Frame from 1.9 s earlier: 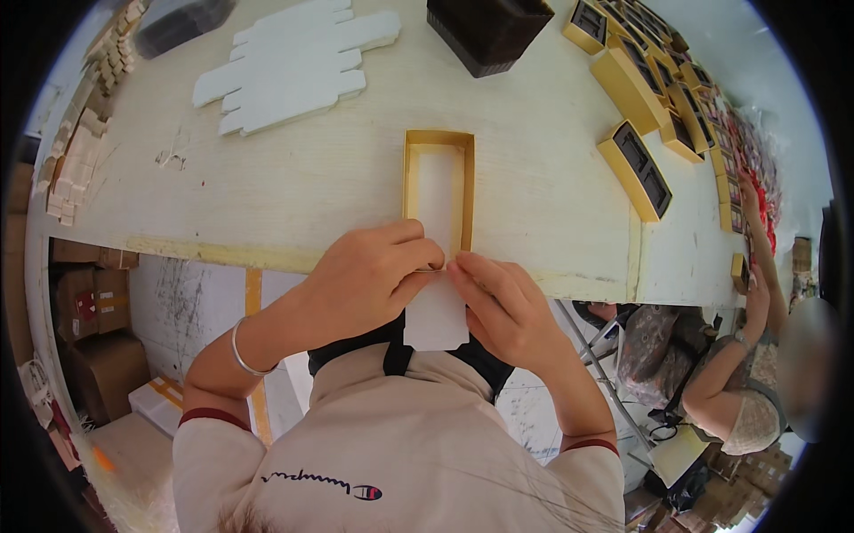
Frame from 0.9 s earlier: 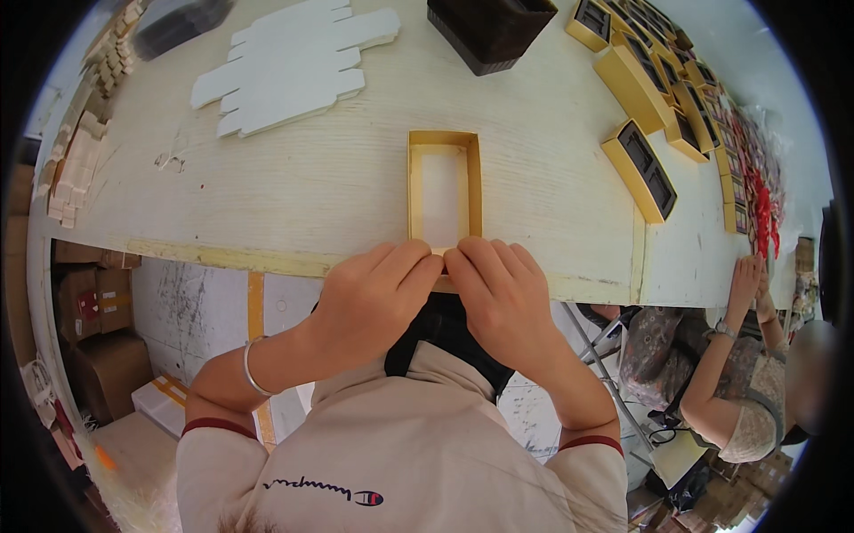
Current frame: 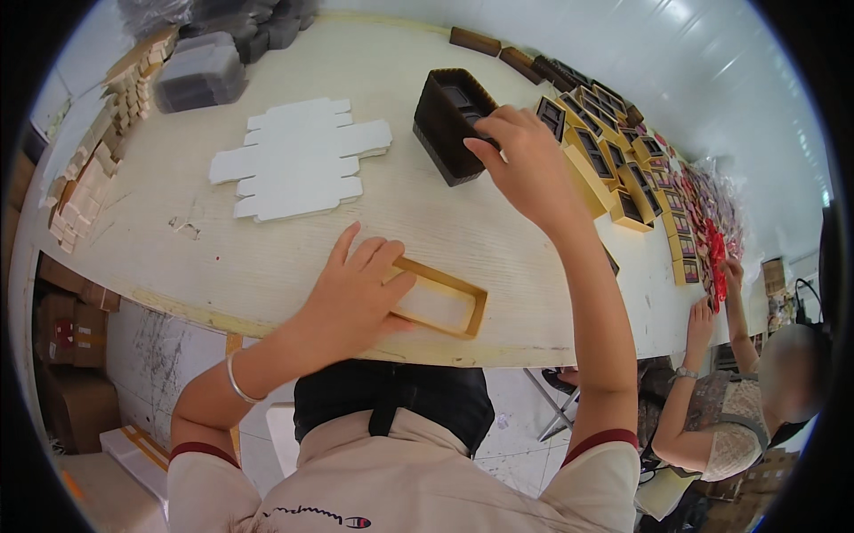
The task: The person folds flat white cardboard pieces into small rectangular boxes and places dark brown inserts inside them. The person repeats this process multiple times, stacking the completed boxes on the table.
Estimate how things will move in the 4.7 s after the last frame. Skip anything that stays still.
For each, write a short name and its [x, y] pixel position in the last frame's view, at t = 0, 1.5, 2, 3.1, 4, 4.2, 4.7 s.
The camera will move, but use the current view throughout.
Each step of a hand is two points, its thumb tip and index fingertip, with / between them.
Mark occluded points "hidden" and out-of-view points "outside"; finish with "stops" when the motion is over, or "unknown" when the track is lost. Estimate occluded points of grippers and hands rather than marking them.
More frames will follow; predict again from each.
gold cardboard box: [434, 298] [445, 306] [440, 301] [421, 302] [617, 242] stops
dark brown plastic insert: [463, 107] [447, 291] [443, 285] [425, 296] [623, 237] stops
white and gold cardboard box blank: [300, 157] [300, 157] [300, 157] [300, 157] [307, 160] [296, 164] [331, 221]
left hand: [400, 333]/[405, 285] [421, 326]/[430, 265] [404, 312]/[440, 271] [400, 337]/[426, 280] unknown
right hand: [483, 136]/[484, 126] [474, 327]/[466, 289] [469, 311]/[469, 287] [451, 334]/[440, 294] [334, 219]/[332, 181] [338, 215]/[339, 198] [411, 286]/[396, 270]

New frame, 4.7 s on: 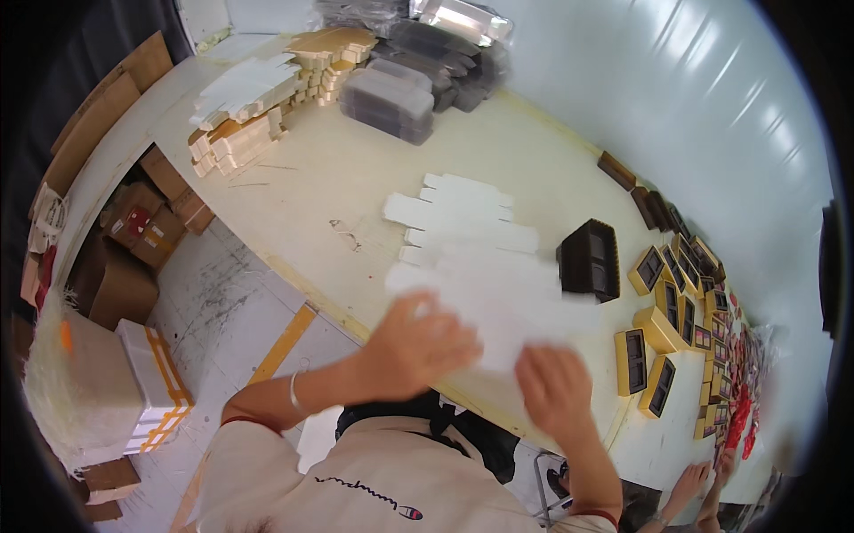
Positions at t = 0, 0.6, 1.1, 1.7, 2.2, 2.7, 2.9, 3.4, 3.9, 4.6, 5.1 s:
white and gold cardboard box blank: [491, 304] [511, 374] [508, 372] [510, 387] [514, 380] [512, 386] [512, 387] [525, 384] [525, 378] [523, 372] [527, 369]
left hand: [457, 353]/[471, 341] [474, 417]/[489, 410] [482, 393]/[482, 389] [503, 358]/[516, 356] [507, 363]/[515, 365] [503, 379]/[515, 377] [496, 389]/[508, 378] [495, 412]/[518, 375] [483, 413]/[493, 399] [496, 410]/[495, 404] [504, 398]/[514, 379]
right hand: [519, 368]/[517, 354] [498, 428]/[508, 409] [506, 410]/[516, 413] [498, 448]/[506, 424] [499, 405]/[508, 395] [496, 405]/[503, 403] [498, 400]/[507, 396] [491, 425]/[502, 407] [500, 417]/[512, 413] [503, 432]/[504, 412] [508, 409]/[519, 397]

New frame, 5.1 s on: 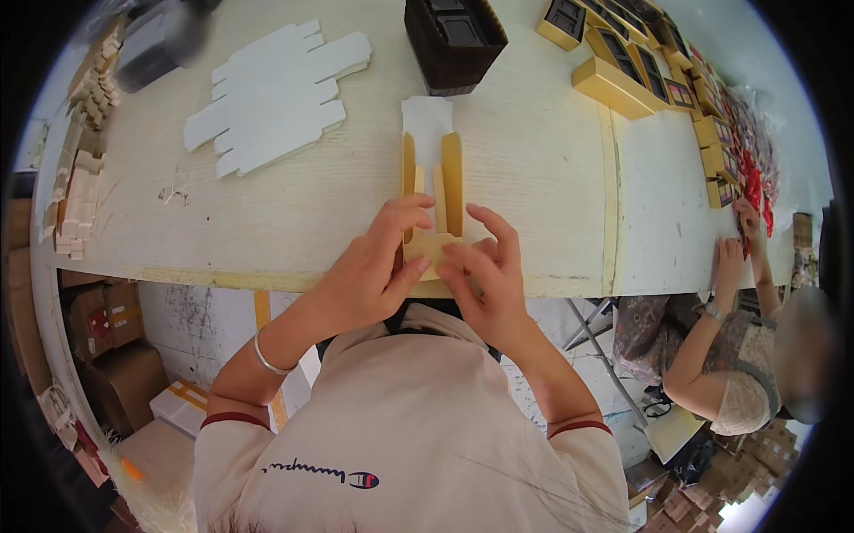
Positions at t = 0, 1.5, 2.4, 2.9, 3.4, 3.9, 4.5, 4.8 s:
white and gold cardboard box blank: [431, 211] [447, 225] [438, 195] [430, 191] [431, 187] [434, 181] [435, 221] [443, 215]
left hand: [425, 261]/[426, 230] [406, 265]/[436, 233] [426, 252]/[439, 249] [432, 255]/[426, 249] [431, 239]/[435, 210] [415, 242]/[425, 233] [398, 243]/[434, 178] [424, 261]/[412, 166]
right hand: [446, 267]/[447, 249] [482, 287]/[462, 265] [461, 277]/[444, 232] [469, 290]/[456, 275] [454, 230]/[457, 216] [457, 248]/[445, 235] [508, 204]/[470, 189] [477, 58]/[475, 44]

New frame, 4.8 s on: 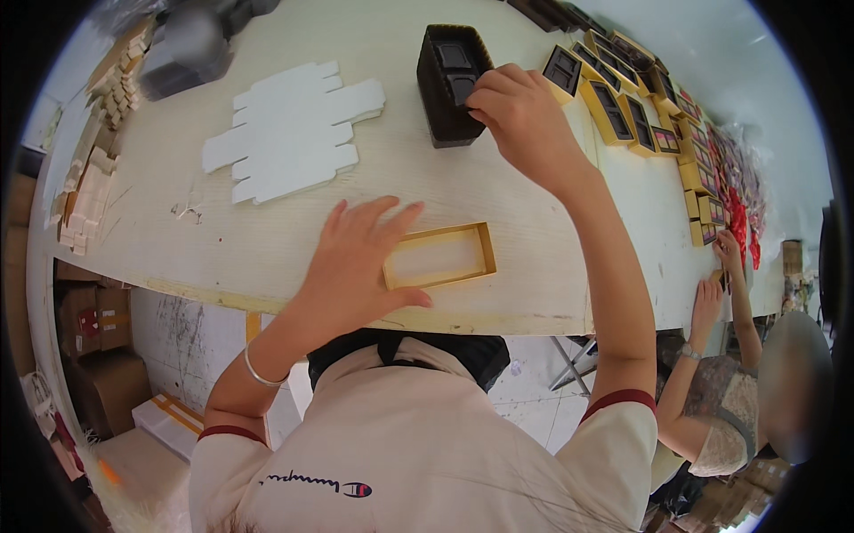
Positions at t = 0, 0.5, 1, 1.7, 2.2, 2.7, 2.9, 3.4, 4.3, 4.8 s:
white and gold cardboard box blank: [439, 257] [442, 244] [448, 238] [440, 248] [441, 254] [439, 244] [438, 242] [510, 232] [590, 181] [590, 181]
dark brown plastic insert: [459, 72] [539, 133] [449, 243] [440, 235] [442, 238] [441, 238] [440, 237] [514, 229] [597, 180] [597, 180]
white and gold cardboard box blank: [294, 131] [294, 131] [294, 131] [294, 131] [294, 131] [294, 131] [294, 131] [294, 131] [281, 124] [415, 271]
left hand: [420, 298]/[414, 211] [408, 294]/[411, 210] [427, 284]/[425, 225] [407, 272]/[425, 208] [403, 269]/[441, 226] [394, 258]/[432, 224] [395, 266]/[434, 224] [368, 239]/[366, 163] [270, 172]/[266, 168] [406, 345]/[403, 341]
right hand: [478, 114]/[477, 101] [611, 158]/[601, 110] [492, 248]/[496, 213] [476, 255]/[479, 239] [473, 264]/[476, 249] [486, 271]/[467, 250] [479, 282]/[468, 252] [527, 268]/[541, 240] [498, 239]/[501, 214] [457, 343]/[451, 325]

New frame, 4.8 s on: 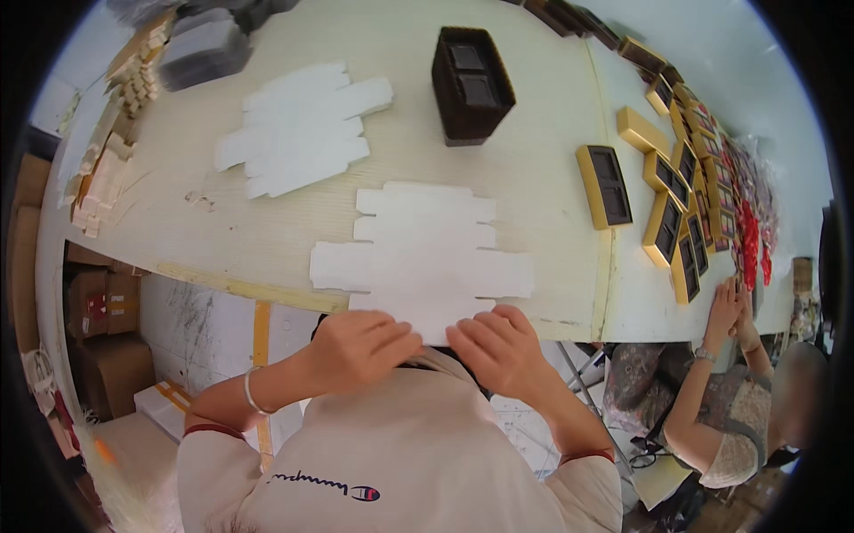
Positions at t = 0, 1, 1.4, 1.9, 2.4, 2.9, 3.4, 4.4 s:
white and gold cardboard box blank: [423, 266] [439, 262] [432, 269] [446, 286] [451, 283] [445, 267] [456, 261] [451, 249]
left hand: [409, 341]/[406, 336] [418, 297]/[415, 270] [401, 249]/[420, 232] [438, 259]/[461, 252] [432, 268]/[445, 265] [407, 273]/[425, 258] [420, 334]/[424, 312] [447, 302]/[445, 285]
right hand: [460, 342]/[456, 324] [454, 306]/[455, 294] [465, 335]/[459, 303] [453, 316]/[455, 302] [465, 312]/[449, 296] [428, 332]/[431, 321] [441, 325]/[453, 312] [460, 310]/[468, 296]

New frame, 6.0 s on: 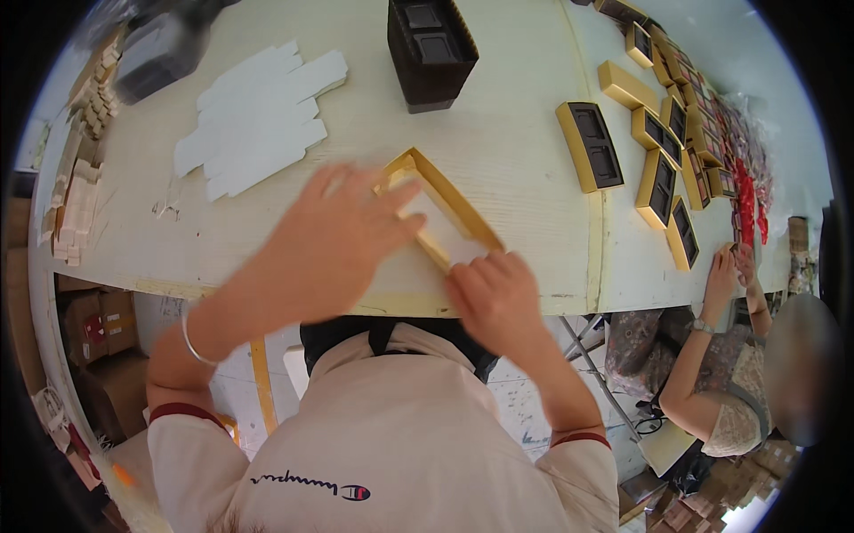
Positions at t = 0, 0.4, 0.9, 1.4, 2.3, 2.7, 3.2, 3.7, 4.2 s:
white and gold cardboard box blank: [438, 217] [419, 231] [419, 216] [419, 216] [415, 223] [417, 218] [410, 223] [406, 229] [400, 243]
left hand: [375, 243]/[397, 234] [393, 301]/[393, 268] [412, 270]/[413, 262] [405, 276]/[414, 269] [408, 277]/[410, 244] [402, 275]/[399, 268] [403, 291]/[402, 279] [400, 172]/[407, 173] [377, 194]/[384, 186]
right hand: [463, 284]/[465, 272] [453, 294]/[439, 276] [428, 273]/[435, 268] [449, 317]/[426, 282] [430, 272]/[437, 244] [428, 280]/[424, 266] [436, 284]/[438, 282] [440, 287]/[440, 283] [449, 296]/[450, 289]

